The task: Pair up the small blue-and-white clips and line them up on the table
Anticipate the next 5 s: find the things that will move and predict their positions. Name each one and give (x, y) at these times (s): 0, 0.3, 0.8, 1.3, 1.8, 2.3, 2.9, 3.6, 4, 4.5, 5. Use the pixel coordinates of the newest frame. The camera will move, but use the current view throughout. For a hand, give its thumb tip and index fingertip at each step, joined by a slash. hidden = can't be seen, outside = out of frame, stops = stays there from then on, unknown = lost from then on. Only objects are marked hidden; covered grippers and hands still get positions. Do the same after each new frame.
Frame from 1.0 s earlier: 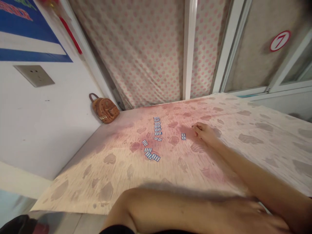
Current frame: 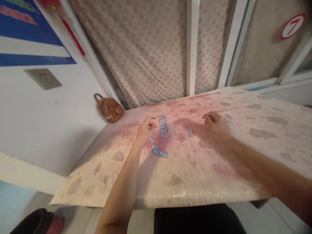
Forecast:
blue-and-white clip: (155, 148) (158, 144) (163, 139) (168, 134) (170, 129) (169, 129) (169, 128) (170, 128) (170, 128) (170, 128) (161, 123)
left hand: (157, 124)/(159, 121) (158, 148)/(157, 143) (159, 149)/(157, 146) (170, 135)/(169, 131) (167, 127)/(167, 129) (167, 128)/(166, 130) (166, 128)/(165, 129) (168, 128)/(166, 129) (168, 128)/(167, 129) (168, 129)/(167, 130) (156, 124)/(157, 125)

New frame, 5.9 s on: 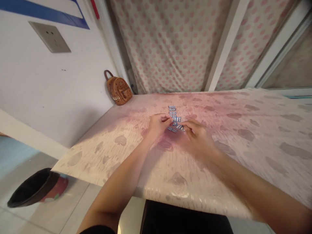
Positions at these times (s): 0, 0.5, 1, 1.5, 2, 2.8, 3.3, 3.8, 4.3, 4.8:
blue-and-white clip: (177, 120) (182, 124) (183, 125) (184, 126) (184, 124) (184, 122) (190, 119) (187, 122) stops
blue-and-white clip: (180, 127) (184, 124) (184, 125) (184, 126) (185, 124) (184, 122) (190, 119) hidden hidden hidden
blue-and-white clip: (158, 133) (158, 133) (158, 133) (158, 133) (158, 133) (158, 133) (159, 131) (184, 120) stops
left hand: (172, 119)/(173, 120) (181, 124)/(180, 124) (182, 124)/(181, 125) (183, 125)/(182, 126) (182, 123)/(180, 125) (169, 122)/(168, 121) (159, 132)/(156, 130) (185, 122)/(181, 122) (185, 122)/(181, 123) (184, 121)/(180, 121)
right hand: (185, 129)/(179, 128) (189, 125)/(191, 127) (191, 125)/(193, 128) (188, 126)/(192, 129) (185, 128)/(183, 119) (190, 123)/(190, 126) (195, 119)/(195, 123) (191, 122)/(191, 126) (188, 123)/(189, 127) (190, 119)/(189, 126)

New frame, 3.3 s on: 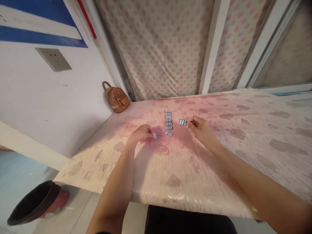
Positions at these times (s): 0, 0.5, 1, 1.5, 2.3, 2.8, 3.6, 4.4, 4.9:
blue-and-white clip: (183, 122) (180, 126) (179, 127) (178, 125) (179, 126) (164, 119) (159, 118) (178, 126) (178, 127)
blue-and-white clip: (155, 136) (176, 124) (176, 125) (177, 125) (179, 125) (163, 119) (158, 119) hidden hidden
blue-and-white clip: hidden hidden hidden hidden hidden (198, 134) (195, 132) (179, 127) (179, 128)
left hand: (156, 137)/(153, 135) (178, 125)/(175, 126) (178, 126)/(174, 127) (177, 125)/(173, 125) (175, 123)/(176, 125) (161, 118)/(161, 119) (157, 117)/(157, 119) (175, 124)/(176, 125) (177, 127)/(178, 127)
right hand: (187, 123)/(188, 126) (183, 125)/(184, 129) (181, 126)/(183, 130) (182, 123)/(182, 129) (179, 129)/(176, 125) (202, 120)/(204, 124) (195, 135)/(200, 134) (183, 127)/(186, 131) (183, 128)/(187, 132)

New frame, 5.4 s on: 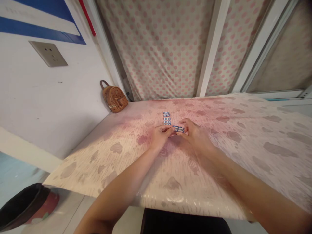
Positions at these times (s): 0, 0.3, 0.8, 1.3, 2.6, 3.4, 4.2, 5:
blue-and-white clip: (178, 129) (179, 129) (159, 118) (160, 120) (176, 127) (175, 126) (175, 131) (171, 120)
blue-and-white clip: (180, 129) (181, 129) (159, 119) (159, 120) hidden hidden hidden hidden
blue-and-white clip: (168, 136) (168, 136) (168, 136) (165, 130) (177, 128) (176, 126) (175, 132) (171, 121)
left hand: (176, 128)/(176, 128) (175, 128)/(176, 128) (156, 118)/(156, 119) (157, 119)/(158, 120) (174, 126)/(174, 126) (172, 125)/(172, 126) (172, 131)/(171, 132) (167, 122)/(166, 123)
right hand: (180, 131)/(180, 126) (180, 131)/(176, 127) (176, 133)/(175, 135) (170, 133)/(170, 135) (180, 127)/(183, 130) (179, 128)/(179, 127) (177, 132)/(181, 135) (194, 126)/(195, 130)

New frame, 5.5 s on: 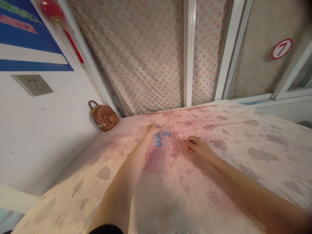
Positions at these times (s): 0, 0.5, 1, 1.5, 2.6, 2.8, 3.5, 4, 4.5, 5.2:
bunch of blue-and-white clips: (157, 138) (159, 139) (160, 144) hidden (154, 158) (154, 158) (154, 158) (166, 153) (171, 152) (174, 153)
left hand: (163, 128)/(161, 125) (165, 131)/(161, 126) (171, 159)/(171, 147) unknown
right hand: (185, 141)/(188, 146) (185, 143)/(188, 147) (185, 144)/(188, 148) stops

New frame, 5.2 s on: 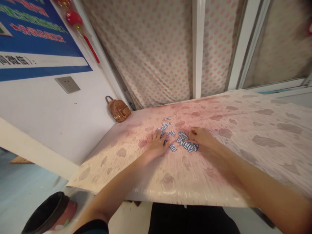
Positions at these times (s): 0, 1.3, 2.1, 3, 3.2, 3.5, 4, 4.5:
bunch of blue-and-white clips: (179, 140) (175, 142) (171, 141) (173, 142) (173, 142) (173, 142) (171, 140) (174, 143)
left hand: (173, 141)/(168, 133) (169, 137)/(169, 130) (162, 126)/(165, 126) (175, 121)/(171, 120) (175, 121)/(172, 120) (174, 121)/(172, 120) (169, 125)/(170, 120) (175, 134)/(178, 130)

